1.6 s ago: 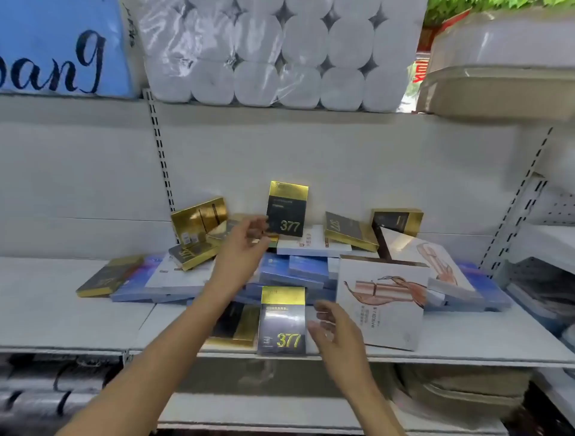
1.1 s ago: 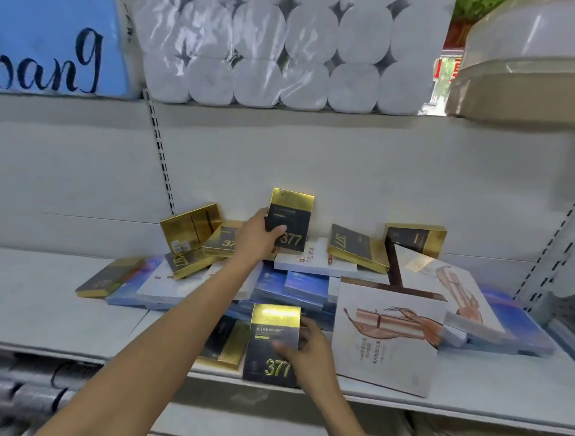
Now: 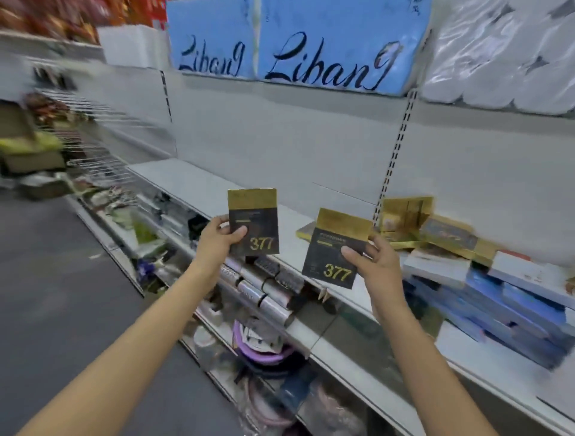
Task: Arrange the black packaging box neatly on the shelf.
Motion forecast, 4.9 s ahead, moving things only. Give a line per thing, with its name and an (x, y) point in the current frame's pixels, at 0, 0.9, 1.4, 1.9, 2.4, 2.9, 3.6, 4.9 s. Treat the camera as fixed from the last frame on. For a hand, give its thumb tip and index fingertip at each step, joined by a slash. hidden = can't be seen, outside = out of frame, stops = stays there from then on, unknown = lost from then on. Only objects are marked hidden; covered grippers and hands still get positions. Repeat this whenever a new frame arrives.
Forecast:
black and gold 377 box: (253, 222) (103, 205) (86, 178) (78, 166) (112, 154) (145, 147) (176, 150) (177, 150)
black and gold 377 box: (336, 248) (170, 203) (142, 179) (126, 167) (150, 156) (174, 155) (178, 154) (191, 156)
left hand: (245, 231)/(239, 222) (100, 215)/(95, 206) (83, 186)/(79, 181) (74, 172)/(74, 167) (109, 159)/(109, 153) (140, 152)/(142, 149) (171, 151)/(175, 151) (167, 149)/(171, 141)
right hand: (340, 243)/(355, 227) (177, 204)/(176, 191) (148, 177)/(149, 168) (129, 165)/(133, 158) (152, 154)/(156, 150) (175, 153)/(178, 150) (179, 154)/(181, 151) (182, 156)/(188, 151)

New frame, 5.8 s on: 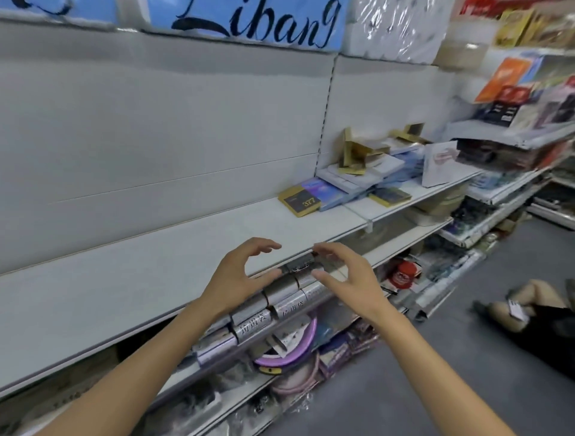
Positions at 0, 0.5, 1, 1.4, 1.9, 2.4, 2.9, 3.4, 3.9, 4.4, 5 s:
black and gold 377 box: (299, 200) (299, 200) (303, 196) (300, 197) (306, 193) (270, 215) (93, 315) outside outside outside outside
black and gold 377 box: (389, 195) (389, 195) (389, 195) (389, 192) (420, 170) (338, 187) (197, 252) (24, 294) outside outside outside
left hand: (281, 270)/(280, 249) (312, 212)/(310, 198) (312, 197)/(288, 188) (302, 205)/(282, 177) (305, 199)/(308, 192) (269, 219)/(267, 215) (80, 337)/(66, 325) outside outside outside outside
right hand: (312, 272)/(313, 248) (350, 222)/(350, 208) (389, 194)/(391, 191) (388, 190)/(403, 199) (421, 170)/(433, 160) (338, 185)/(337, 174) (201, 246)/(200, 230) (39, 281)/(39, 263) outside outside outside

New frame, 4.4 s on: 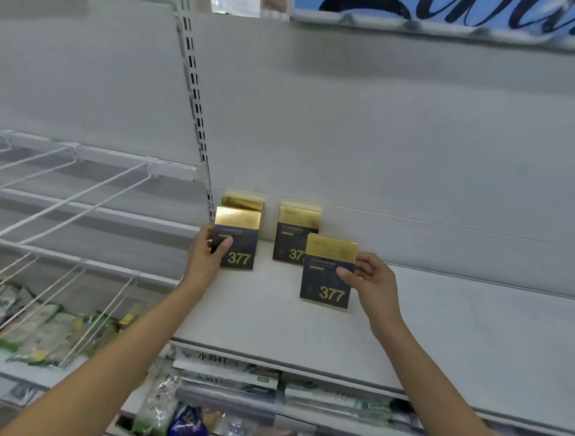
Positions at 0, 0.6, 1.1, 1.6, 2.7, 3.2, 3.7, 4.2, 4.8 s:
black and gold 377 box: (328, 271) (309, 263) (299, 248) (296, 241) (295, 236) stops
left hand: (229, 236)/(223, 230) (231, 231)/(215, 216) (235, 239)/(222, 217) (234, 238)/(220, 216) outside outside outside outside outside
right hand: (338, 270)/(346, 258) (317, 261)/(327, 250) (308, 246)/(320, 232) (303, 241)/(314, 226) outside outside outside outside outside

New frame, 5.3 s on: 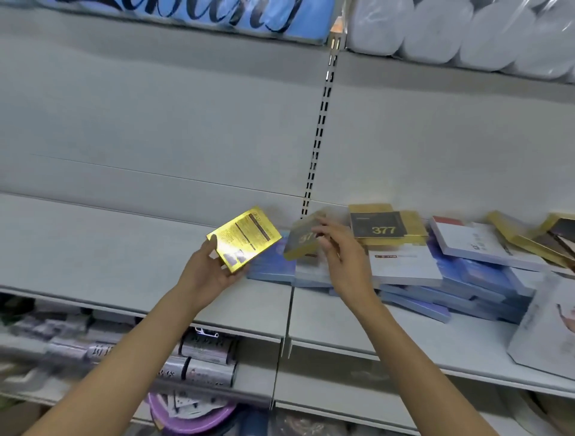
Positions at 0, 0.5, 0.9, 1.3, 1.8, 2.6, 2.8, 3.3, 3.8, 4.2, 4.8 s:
black and gold 377 box: (244, 239) (257, 250) (251, 250) (170, 233) outside outside outside outside outside outside outside
black and gold 377 box: (305, 236) (286, 249) (274, 256) (192, 241) outside outside outside outside outside outside outside
left hand: (217, 236)/(234, 239) (258, 254)/(247, 244) (248, 265)/(237, 258) (164, 251)/(159, 236) outside outside outside outside outside outside outside
right hand: (322, 236)/(313, 231) (297, 254)/(300, 234) (284, 245)/(283, 232) (210, 242)/(204, 228) outside outside outside outside outside outside outside

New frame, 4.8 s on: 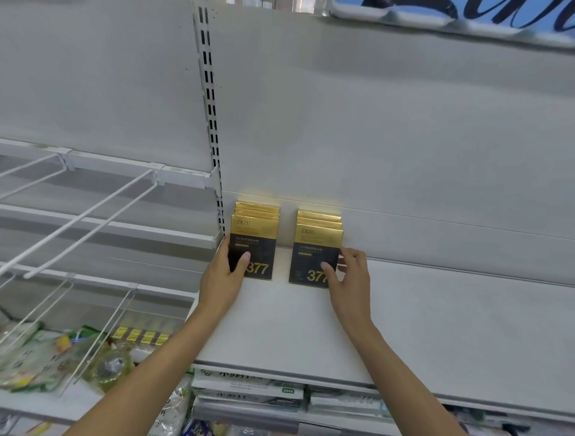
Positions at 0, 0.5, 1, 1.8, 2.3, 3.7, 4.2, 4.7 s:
left hand: (246, 252)/(239, 236) (269, 272)/(267, 248) (513, 354)/(517, 325) outside outside outside outside outside
right hand: (325, 262)/(335, 245) (364, 274)/(370, 252) (552, 368)/(553, 338) outside outside outside outside outside

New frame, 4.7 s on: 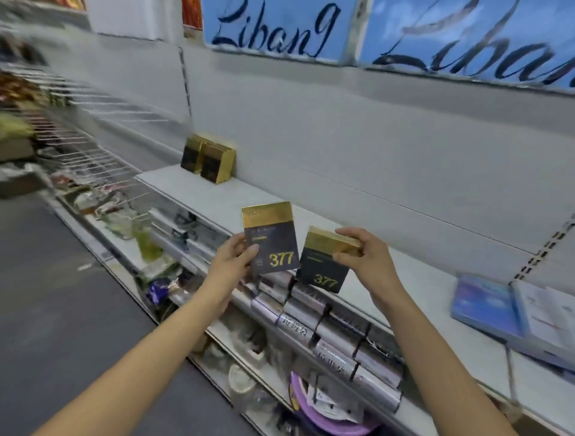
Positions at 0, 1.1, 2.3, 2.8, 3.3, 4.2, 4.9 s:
black and gold 377 box: (270, 237) (177, 178) (186, 155) (183, 153) (183, 154) (172, 144) hidden
black and gold 377 box: (327, 260) (217, 183) (200, 167) (194, 162) (206, 164) stops
left hand: (256, 247)/(257, 237) (164, 182)/(169, 175) (181, 160)/(181, 145) (181, 157)/(183, 144) (182, 157)/(184, 147) (179, 158)/(184, 145) (240, 209)/(251, 198)
right hand: (335, 259)/(334, 235) (222, 174)/(224, 166) (202, 161)/(208, 156) (198, 156)/(203, 151) (202, 164)/(216, 154) (205, 165)/(213, 156) (251, 220)/(264, 209)

